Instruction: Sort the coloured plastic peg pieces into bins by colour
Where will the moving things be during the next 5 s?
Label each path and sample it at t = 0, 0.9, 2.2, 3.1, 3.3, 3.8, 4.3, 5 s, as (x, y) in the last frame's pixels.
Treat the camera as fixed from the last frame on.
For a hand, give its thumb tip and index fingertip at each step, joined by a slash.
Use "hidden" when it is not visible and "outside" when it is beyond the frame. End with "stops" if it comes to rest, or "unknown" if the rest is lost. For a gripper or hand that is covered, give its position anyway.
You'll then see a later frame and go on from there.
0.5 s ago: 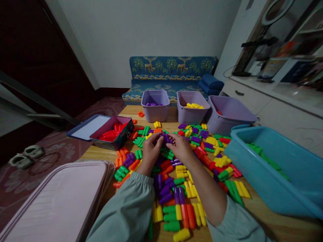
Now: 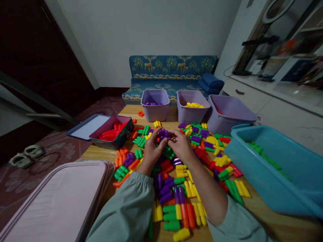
bunch of purple peg pieces: (164, 135) (164, 135) (162, 137) (150, 97) (150, 98) hidden hidden hidden
bunch of green peg pieces: hidden hidden hidden hidden hidden hidden (166, 149) (174, 140)
left hand: (167, 139)/(163, 128) (163, 135)/(164, 130) (160, 133)/(160, 130) (151, 99)/(148, 94) (150, 93)/(148, 90) (156, 105)/(156, 102) (160, 154)/(161, 143) (151, 138)/(151, 136)
right hand: (168, 140)/(165, 134) (164, 139)/(162, 131) (174, 133)/(176, 132) (171, 137)/(173, 133) (171, 138)/(173, 133) (170, 138)/(171, 134) (168, 153)/(169, 144) (169, 143)/(173, 140)

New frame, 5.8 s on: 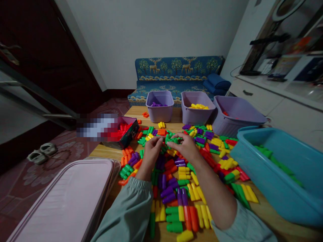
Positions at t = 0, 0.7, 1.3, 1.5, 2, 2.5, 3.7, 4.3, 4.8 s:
bunch of green peg pieces: (173, 140) (175, 144) (170, 138) (168, 139) (170, 140) (214, 121) (171, 145) (176, 145) (175, 145)
left hand: (164, 138)/(166, 139) (161, 141)/(162, 142) (165, 137)/(166, 144) (166, 138)/(168, 145) (165, 137)/(169, 142) (163, 136)/(166, 136) (153, 144)/(146, 137) (158, 142)/(161, 138) (159, 150)/(161, 143)
right hand: (168, 142)/(171, 140) (172, 147)/(175, 141) (170, 140)/(171, 136) (167, 142)/(165, 138) (168, 142)/(169, 142) (218, 118)/(210, 123) (167, 148)/(164, 140) (175, 148)/(172, 143) (175, 148)/(171, 143)

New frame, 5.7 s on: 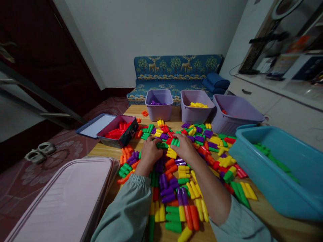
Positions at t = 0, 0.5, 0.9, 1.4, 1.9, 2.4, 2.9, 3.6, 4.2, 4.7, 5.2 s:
bunch of green peg pieces: (175, 143) (178, 136) (169, 135) (174, 134) (170, 140) (167, 139) (166, 140) (166, 139) (171, 138) (168, 140) (228, 117)
left hand: (160, 149)/(162, 142) (163, 136)/(162, 135) (164, 134)/(162, 132) (165, 139)/(163, 131) (164, 134)/(166, 134) (168, 140)/(166, 131) (170, 147)/(171, 140) (167, 144)/(168, 133) (166, 135)/(168, 132) (169, 137)/(166, 136) (165, 135)/(164, 134)
right hand: (172, 146)/(172, 135) (173, 138)/(175, 135) (174, 131)/(174, 127) (175, 133)/(176, 132) (167, 146)/(166, 131) (170, 143)/(166, 129) (169, 139)/(165, 128) (176, 142)/(165, 132) (171, 139)/(171, 143) (169, 139)/(169, 141) (225, 117)/(226, 119)

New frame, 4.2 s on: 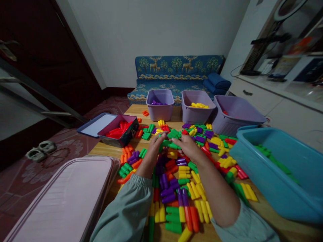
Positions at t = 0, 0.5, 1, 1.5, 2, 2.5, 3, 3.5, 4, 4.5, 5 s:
bunch of green peg pieces: (172, 138) (169, 140) (230, 118) (274, 127) (272, 137) hidden hidden hidden hidden hidden hidden
bunch of orange peg pieces: hidden hidden (190, 147) (190, 147) (190, 147) (190, 147) (188, 145) (186, 144) (181, 139) (168, 139) (171, 138)
left hand: (167, 135)/(169, 132) (169, 137)/(166, 136) (166, 135)/(165, 134) (167, 135)/(165, 134) (166, 135)/(165, 133) (164, 133)/(164, 127) (167, 140)/(167, 138) (155, 154)/(158, 147) (153, 136)/(155, 141) (166, 134)/(169, 135) (171, 137)/(172, 132)
right hand: (171, 139)/(171, 143) (170, 140)/(170, 141) (226, 118)/(227, 120) (267, 128)/(274, 126) (285, 141)/(279, 132) (222, 118)/(219, 119) (188, 148)/(187, 141) (184, 148)/(185, 144) (180, 141)/(178, 136) (169, 141)/(169, 135) (171, 143)/(169, 136)

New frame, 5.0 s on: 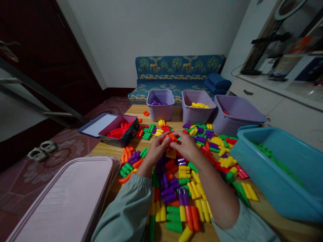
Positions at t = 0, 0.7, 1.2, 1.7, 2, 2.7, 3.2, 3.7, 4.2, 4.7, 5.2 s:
bunch of orange peg pieces: (172, 138) (178, 130) (227, 109) hidden hidden hidden hidden hidden hidden hidden hidden
bunch of yellow peg pieces: hidden hidden hidden hidden hidden (168, 146) (167, 146) (163, 144) (172, 140) (175, 142) (184, 133)
left hand: (171, 137)/(172, 132) (172, 137)/(171, 133) (173, 141)/(173, 138) (172, 141)/(172, 138) (175, 151)/(176, 147) (169, 137)/(172, 139) (167, 137)/(170, 138) (161, 134)/(165, 136) (162, 134)/(170, 130) (174, 144)/(175, 133) (171, 138)/(171, 136)
right hand: (171, 143)/(170, 136) (179, 131)/(179, 131) (227, 109)/(225, 108) unknown

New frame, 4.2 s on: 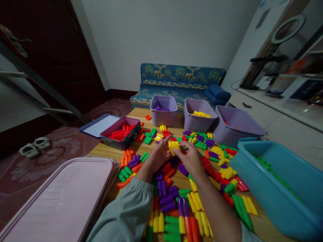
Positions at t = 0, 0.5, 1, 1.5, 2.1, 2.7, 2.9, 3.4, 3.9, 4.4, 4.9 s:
bunch of yellow peg pieces: (174, 147) (176, 149) (186, 140) hidden hidden hidden hidden hidden hidden hidden hidden
yellow peg piece: hidden hidden hidden hidden hidden (163, 143) (171, 146) (174, 154) (160, 139) stops
left hand: (165, 140)/(173, 136) (176, 150)/(177, 140) (173, 145)/(173, 142) (173, 146)/(173, 143) (164, 144)/(167, 139) (162, 146)/(165, 140) (177, 150)/(176, 151) (177, 151)/(175, 155) (164, 141)/(162, 137) (161, 139)/(159, 137) (162, 139)/(160, 137)
right hand: (175, 148)/(178, 147) (173, 153)/(175, 144) (187, 138)/(187, 141) unknown

